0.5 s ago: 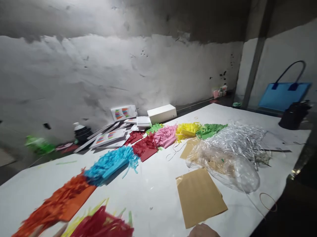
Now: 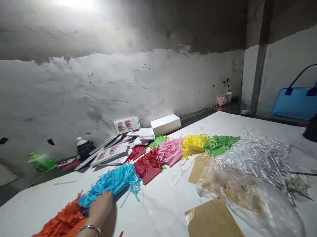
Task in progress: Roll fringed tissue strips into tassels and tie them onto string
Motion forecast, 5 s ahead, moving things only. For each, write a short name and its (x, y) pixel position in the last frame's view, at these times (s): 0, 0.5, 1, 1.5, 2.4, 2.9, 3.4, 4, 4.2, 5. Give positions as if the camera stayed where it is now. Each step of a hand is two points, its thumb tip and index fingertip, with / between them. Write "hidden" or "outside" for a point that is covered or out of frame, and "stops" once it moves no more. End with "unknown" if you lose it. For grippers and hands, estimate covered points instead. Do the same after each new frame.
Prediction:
stack of blue fringed tissue: (112, 185) (132, 206) outside outside outside outside outside outside outside outside

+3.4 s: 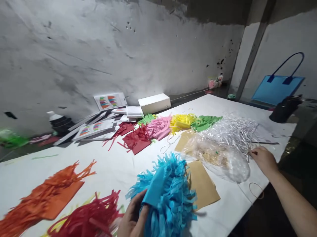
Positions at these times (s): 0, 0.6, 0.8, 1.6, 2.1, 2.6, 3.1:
stack of blue fringed tissue: (164, 195) (156, 201) (156, 200) (156, 197) (156, 199) (155, 198) (154, 196)
left hand: (148, 202)/(147, 192) (150, 213)/(149, 200) (150, 214)/(149, 201) (151, 213)/(149, 200) (148, 215)/(147, 201) (151, 218)/(151, 203) (145, 219)/(157, 211)
right hand: (248, 146)/(252, 152) (163, 207)/(161, 212) (167, 206)/(161, 212) (165, 205)/(160, 214) (164, 213)/(166, 214) (162, 202)/(157, 205) (169, 173)/(167, 178)

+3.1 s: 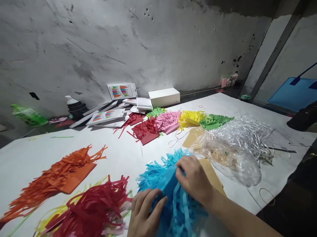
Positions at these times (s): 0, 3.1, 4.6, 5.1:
stack of blue fringed tissue: (164, 185) (113, 143) stops
single blue fringed tissue sheet: hidden (184, 199) (166, 217) (162, 222)
left hand: (154, 205)/(166, 199) (167, 192)/(168, 181) unknown
right hand: (180, 165)/(177, 170) (199, 193)/(190, 186) (221, 198)/(210, 189) (187, 229)/(181, 232)

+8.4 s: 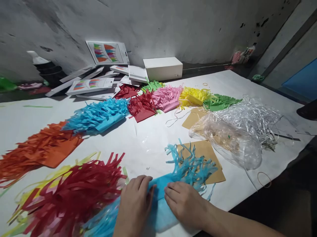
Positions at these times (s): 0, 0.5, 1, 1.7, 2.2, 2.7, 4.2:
left hand: (153, 186)/(153, 183) (154, 201)/(162, 194) (149, 205)/(153, 202) (150, 191)/(147, 200) (150, 198)/(157, 194) (153, 197)/(158, 197) (151, 204)/(157, 203)
right hand: (166, 199)/(164, 201) (167, 195)/(164, 195) (169, 190)/(171, 193) (171, 180)/(171, 184) (165, 194)/(168, 199) (162, 194)/(166, 197) (160, 200)/(163, 203)

